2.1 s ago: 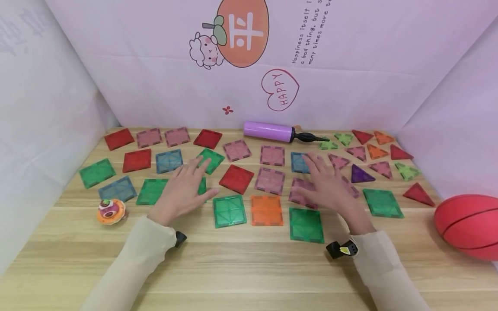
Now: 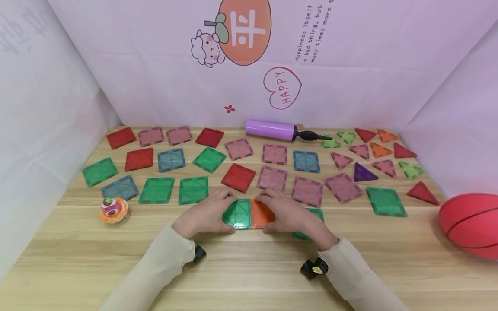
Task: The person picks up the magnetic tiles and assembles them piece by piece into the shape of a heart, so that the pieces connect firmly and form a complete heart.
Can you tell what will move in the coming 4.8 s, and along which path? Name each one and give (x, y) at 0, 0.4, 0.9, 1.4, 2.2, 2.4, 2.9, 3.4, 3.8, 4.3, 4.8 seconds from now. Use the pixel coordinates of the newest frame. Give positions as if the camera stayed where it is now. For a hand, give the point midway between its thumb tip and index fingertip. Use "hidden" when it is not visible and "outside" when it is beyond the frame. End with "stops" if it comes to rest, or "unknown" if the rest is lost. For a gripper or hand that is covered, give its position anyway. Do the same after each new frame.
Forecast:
green square magnetic tile: (237, 214) (236, 214) (236, 214) (235, 214) (236, 214) (236, 214) (236, 216) (237, 216) (238, 216) (236, 217) (246, 231)
green square magnetic tile: (308, 225) (308, 225) (308, 225) (309, 223) (307, 221) (305, 220) (298, 219) (298, 219) (299, 219) (295, 232) (289, 234)
left hand: (242, 215) (242, 215) (242, 215) (241, 214) (242, 215) (242, 215) (242, 215) (244, 215) (253, 213) (250, 213) (252, 224)

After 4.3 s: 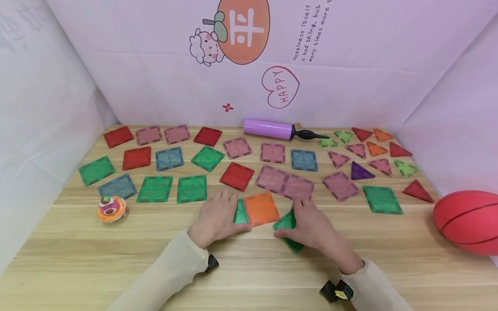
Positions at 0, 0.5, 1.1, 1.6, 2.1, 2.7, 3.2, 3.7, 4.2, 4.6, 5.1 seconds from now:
green square magnetic tile: (235, 215) (245, 229) (243, 230) (243, 230) (243, 230) (245, 232) stops
green square magnetic tile: (293, 230) (288, 232) (285, 227) (285, 224) (286, 224) (285, 221) (285, 219) (284, 219) (283, 219) (285, 216) (285, 221)
pink square magnetic tile: (298, 187) (298, 187) (298, 187) (296, 184) (296, 183) (296, 188) (296, 185) (298, 185) (281, 203) (262, 232) (261, 243)
left hand: (249, 212) (250, 222) (255, 215) (255, 218) (255, 217) (255, 219) stops
right hand: (289, 217) (281, 218) (277, 211) (296, 186) (286, 186) (296, 185) (289, 183) (298, 184) (282, 207) (265, 234) (260, 246)

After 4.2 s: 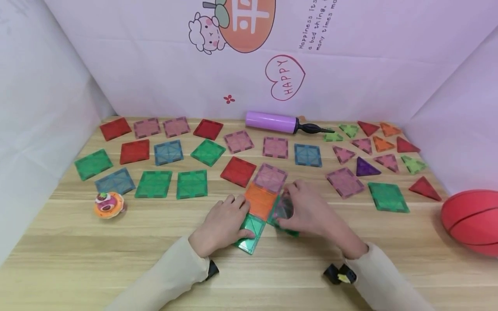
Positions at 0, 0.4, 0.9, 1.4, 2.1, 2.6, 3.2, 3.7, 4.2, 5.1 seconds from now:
green square magnetic tile: (248, 232) (247, 232) (246, 233) (247, 227) (250, 224) (247, 218) (244, 216) (239, 204) stops
orange square magnetic tile: (260, 202) (260, 202) (262, 203) (265, 199) (269, 199) (270, 197) (267, 198) (270, 202) stops
green square magnetic tile: (286, 218) (288, 215) (288, 220) (290, 223) (293, 221) (290, 222) (287, 224) (279, 234) stops
pink square magnetic tile: (288, 207) (268, 237) (266, 249) (272, 246) (271, 245) (265, 242) (262, 243) (244, 239) stops
pink square magnetic tile: (270, 178) (270, 178) (274, 180) (282, 180) (300, 181) (303, 181) (305, 182) (304, 182) (299, 185) (271, 180)
right hand: (285, 206) (268, 233) (263, 246) (273, 202) (302, 187) (297, 188) (283, 208) (294, 197) (305, 184) (278, 178)

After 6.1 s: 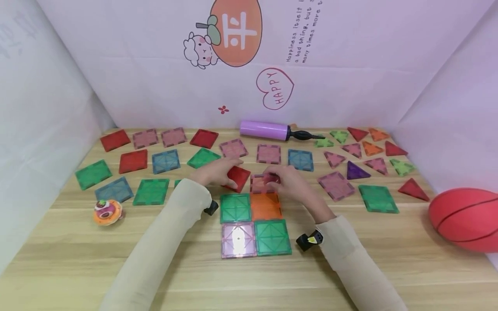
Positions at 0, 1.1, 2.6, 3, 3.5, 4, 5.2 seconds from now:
green square magnetic tile: (236, 207) (236, 207) (240, 189) stops
orange square magnetic tile: (266, 206) (266, 206) (269, 191) (269, 191) (269, 189) (271, 193) (272, 193)
green square magnetic tile: (272, 238) (272, 238) (271, 219) (271, 218) (272, 217) (270, 222) (272, 222)
pink square magnetic tile: (239, 239) (239, 239) (239, 217) stops
pink square magnetic tile: (264, 184) (264, 183) (270, 169) (271, 170) (270, 169) (273, 172) (274, 172)
red square magnetic tile: (235, 179) (235, 180) (242, 167) (241, 167) (241, 167) (244, 168) (245, 168)
left hand: (246, 173) (241, 178) (237, 165) (225, 178) (230, 191) stops
right hand: (269, 182) (269, 182) (277, 166) (281, 170) (282, 175) (293, 180) (292, 186)

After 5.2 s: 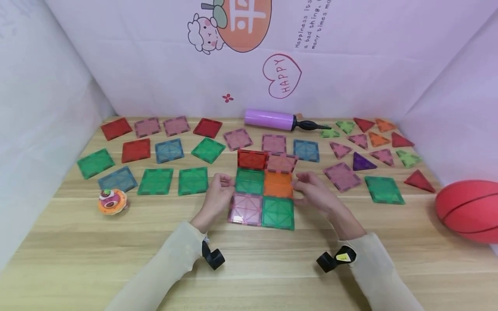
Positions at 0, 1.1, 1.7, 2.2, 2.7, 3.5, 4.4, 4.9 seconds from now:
green square magnetic tile: (193, 181) (195, 181) (216, 178) (236, 170) (236, 170) (231, 171) stops
green square magnetic tile: (156, 181) (156, 181) (156, 181) (156, 181) (156, 181) (156, 181) (156, 181) (166, 181)
left hand: (237, 183) (207, 182) (226, 173) (241, 163) (241, 166) (238, 167) (204, 169) (177, 180)
right hand: (299, 178) (286, 160) unknown

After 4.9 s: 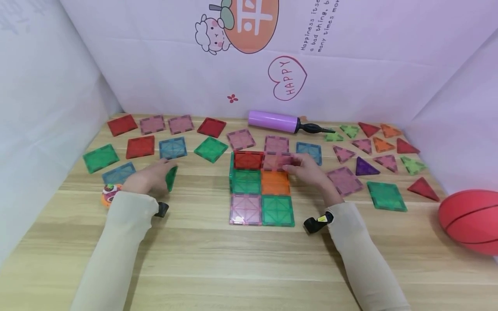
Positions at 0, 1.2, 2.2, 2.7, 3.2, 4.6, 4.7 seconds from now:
green square magnetic tile: (247, 181) (247, 181) (267, 180) (273, 181) stops
orange square magnetic tile: (275, 182) (275, 182) (278, 207) stops
green square magnetic tile: (278, 211) (278, 211) (249, 214) (245, 209) stops
pink square magnetic tile: (246, 209) (246, 209) (240, 187) (244, 181) stops
pink square magnetic tile: (278, 162) (278, 163) (297, 193) (297, 201) stops
red square magnetic tile: (249, 160) (249, 160) (284, 168) (291, 171) stops
green square magnetic tile: (232, 172) (232, 172) (263, 160) (273, 160) stops
green square magnetic tile: (169, 179) (232, 200) (236, 165) (244, 160) stops
left hand: (180, 178) (234, 195) (235, 164) (239, 156) (228, 149) (225, 155) (226, 155)
right hand: (287, 164) (287, 164) (300, 202) (292, 210) stops

